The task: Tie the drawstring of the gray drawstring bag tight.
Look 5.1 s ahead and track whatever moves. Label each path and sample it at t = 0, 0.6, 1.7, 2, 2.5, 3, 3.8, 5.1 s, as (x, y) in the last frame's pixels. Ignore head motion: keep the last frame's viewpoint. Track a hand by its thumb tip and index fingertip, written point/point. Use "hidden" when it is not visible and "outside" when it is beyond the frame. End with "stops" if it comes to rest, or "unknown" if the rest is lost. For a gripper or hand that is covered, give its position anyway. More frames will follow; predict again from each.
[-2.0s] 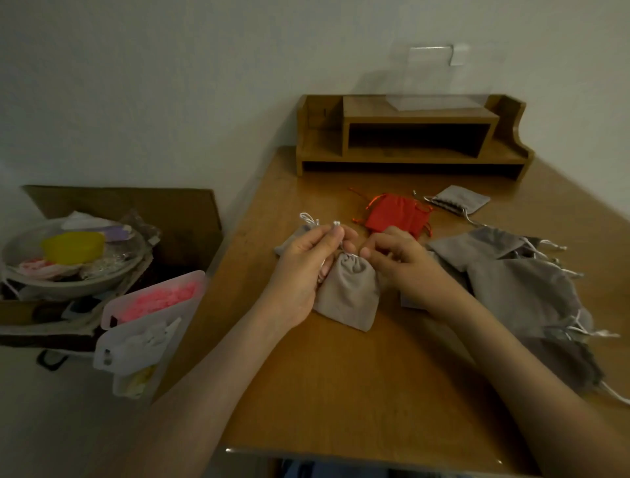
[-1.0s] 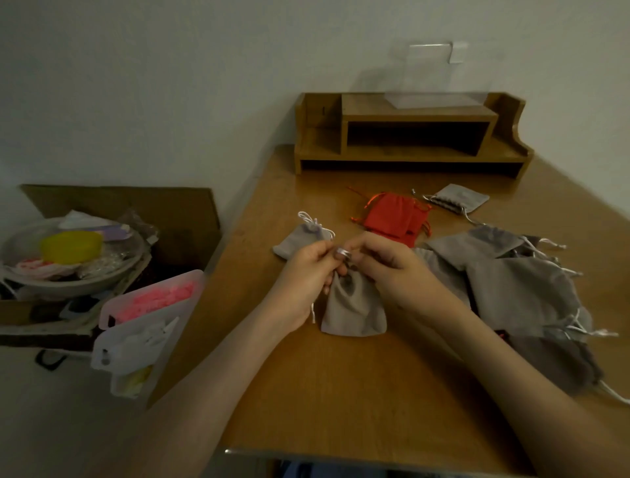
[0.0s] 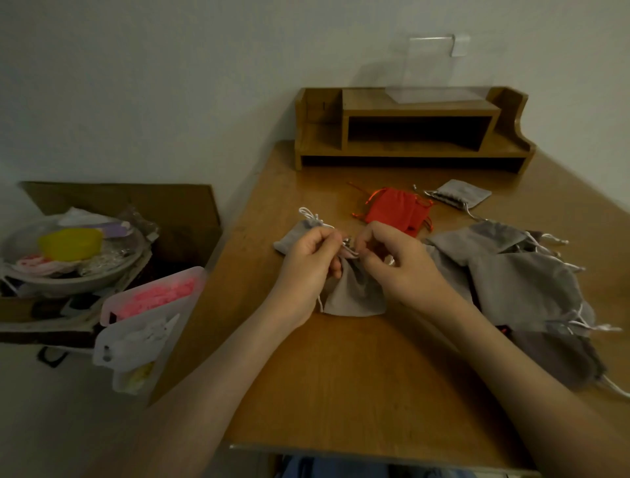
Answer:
small gray drawstring bag: (352, 291) (364, 294) (361, 301) (358, 299) (377, 315) (390, 317) (351, 303) (348, 281)
left hand: (338, 233)/(352, 241) (345, 236)/(358, 241) (343, 239)/(358, 249) (349, 233)/(363, 241) (342, 230)/(358, 233) (331, 235)/(340, 227) (348, 244)/(354, 255) (337, 221)/(351, 237)
right hand: (359, 252)/(357, 255) (343, 251)/(360, 231) (359, 242)/(352, 243) (348, 244)/(347, 245) (337, 269)/(332, 253) (346, 265)/(345, 270) (352, 245)/(345, 239) (361, 243)/(367, 262)

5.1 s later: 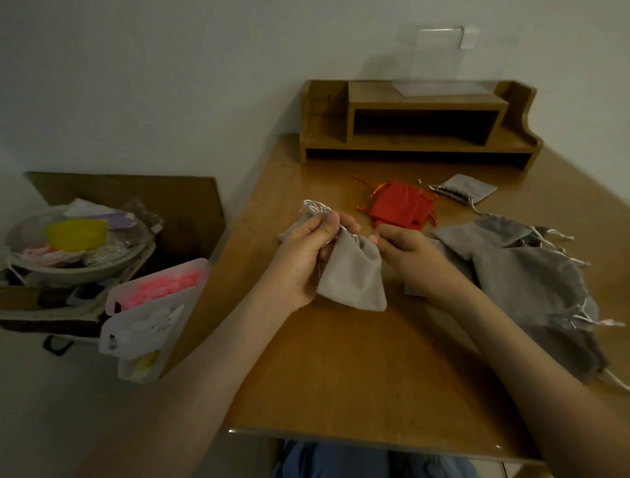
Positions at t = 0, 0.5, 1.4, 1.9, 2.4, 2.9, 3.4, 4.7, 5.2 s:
small gray drawstring bag: (352, 273) (350, 297) (357, 295) (350, 294) stops
left hand: (342, 213)/(356, 229) (354, 235)/(362, 238) (368, 252)/(371, 247) (349, 233)/(353, 248) (353, 234)/(366, 243) (359, 239)/(368, 248) (352, 235)/(360, 247) (348, 226)/(360, 237) (351, 228)/(360, 231)
right hand: (365, 236)/(371, 254) (380, 223)/(378, 233) (361, 248)/(354, 228) (357, 249)/(346, 234) (358, 241)/(358, 237) (352, 237)/(364, 217) (341, 262)/(349, 248) (352, 240)/(344, 249) (347, 245)/(347, 252)

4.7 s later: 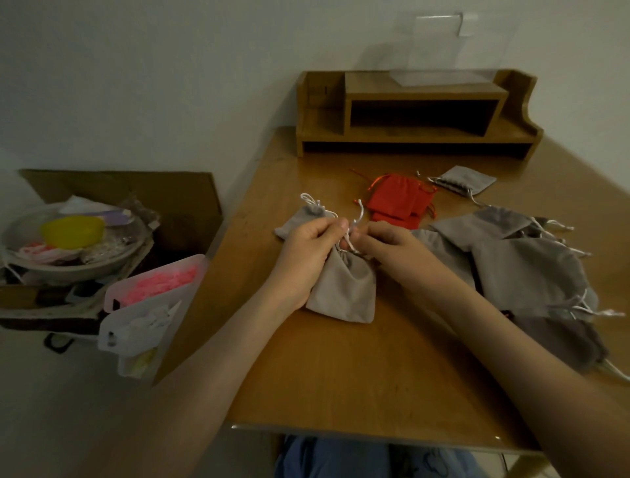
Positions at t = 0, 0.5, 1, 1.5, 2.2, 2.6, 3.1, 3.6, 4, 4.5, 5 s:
small gray drawstring bag: (345, 288) (348, 285) (354, 292) (351, 285) (347, 287) (343, 288) (350, 293) (348, 284) (341, 275) (344, 279) (342, 272)
left hand: (346, 220)/(357, 230) (348, 221)/(358, 224) (355, 236)/(357, 238) (343, 235)/(338, 239) (347, 232)/(350, 234) (350, 224)/(358, 229) (354, 245)/(352, 247) (341, 236)/(339, 235) (342, 227)/(344, 222) (354, 230)/(355, 223) (347, 229)/(341, 237)
right hand: (349, 233)/(342, 243) (344, 238)/(344, 245) (350, 242)/(348, 248) (360, 224)/(359, 240) (357, 236)/(357, 248) (349, 242)/(349, 247) (356, 243)/(359, 253) (353, 236)/(354, 245) (354, 232)/(348, 242) (357, 230)/(359, 242) (359, 235)/(360, 248)

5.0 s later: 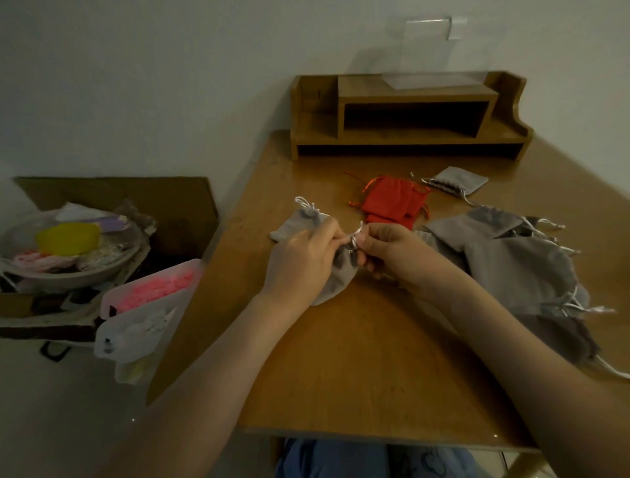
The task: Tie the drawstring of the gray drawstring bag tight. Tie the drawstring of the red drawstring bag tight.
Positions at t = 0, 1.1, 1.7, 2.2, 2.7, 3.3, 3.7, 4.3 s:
small gray drawstring bag: (337, 274) (337, 262) (324, 227) (327, 235) (340, 231) (316, 230) (290, 222) (260, 214)
left hand: (341, 231)/(336, 239) (314, 218)/(312, 224) (299, 214)/(285, 196) (312, 238)/(290, 218) (310, 227)/(304, 243) (311, 234)/(299, 227) (284, 219)/(276, 230) (302, 227)/(291, 182)
right hand: (354, 237)/(355, 250) (361, 217)/(353, 227) (373, 224)/(376, 191) (390, 239)/(388, 222) (368, 239)/(364, 225) (337, 245)/(334, 242) (337, 216)/(339, 213) (367, 221)/(375, 207)

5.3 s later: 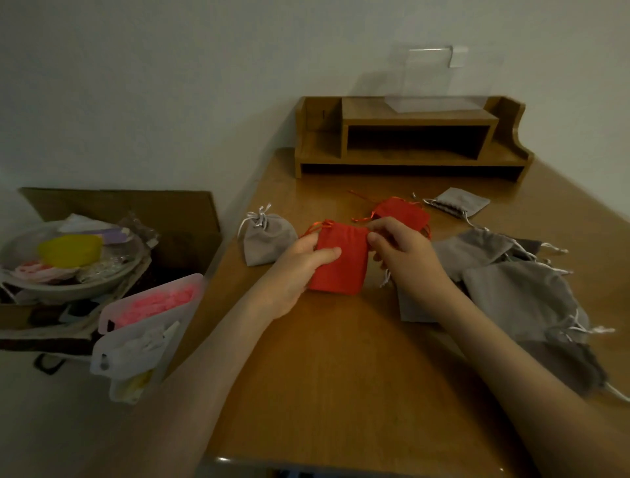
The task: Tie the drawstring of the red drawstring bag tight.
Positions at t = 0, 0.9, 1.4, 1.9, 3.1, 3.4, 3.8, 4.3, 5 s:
small red drawstring bag: (340, 258) (348, 261) (353, 256) (352, 260) (332, 310) (334, 301) (359, 291) (353, 276) (325, 272)
left hand: (343, 246)/(351, 234) (292, 229)/(304, 243) (329, 225)/(322, 262) (334, 228)/(340, 248) (349, 241)/(353, 243) (339, 236)/(344, 227) (351, 248)/(360, 253) (338, 236)/(345, 246) (320, 218)/(328, 221)
right hand: (369, 232)/(361, 227) (399, 218)/(395, 222) (379, 226)/(366, 225) (377, 230)/(366, 229) (342, 259)/(345, 260) (351, 253)/(353, 255) (347, 238)/(350, 239) (359, 235)/(354, 249) (355, 244)/(355, 260)

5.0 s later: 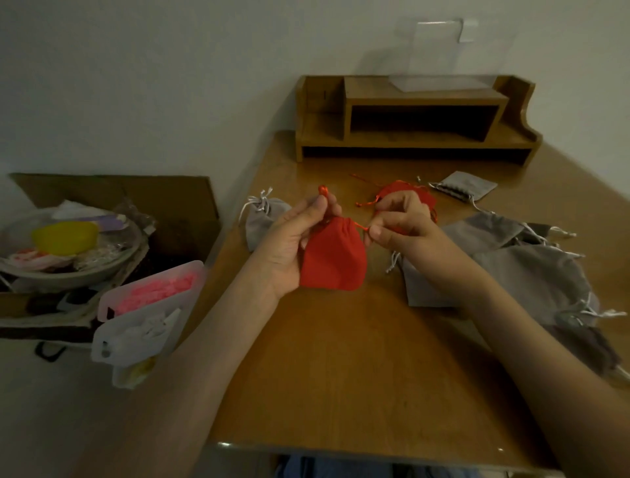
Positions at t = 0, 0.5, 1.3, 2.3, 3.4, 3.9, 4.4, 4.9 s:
small red drawstring bag: (334, 256) (343, 275) (362, 274) (358, 272) (369, 271) (340, 275) (346, 266) (367, 274)
left hand: (326, 201)/(336, 203) (340, 222)/(353, 231) (347, 237)/(364, 244) (346, 225)/(363, 235) (351, 237)/(365, 236) (336, 220)/(347, 233) (332, 214)/(350, 223) (341, 219)/(344, 229)
right hand: (362, 228)/(362, 244) (367, 222)/(363, 236) (354, 234)/(353, 218) (358, 231)/(353, 220) (364, 220)/(366, 205) (360, 259)/(355, 256) (355, 254)/(361, 265) (365, 233)/(374, 251)

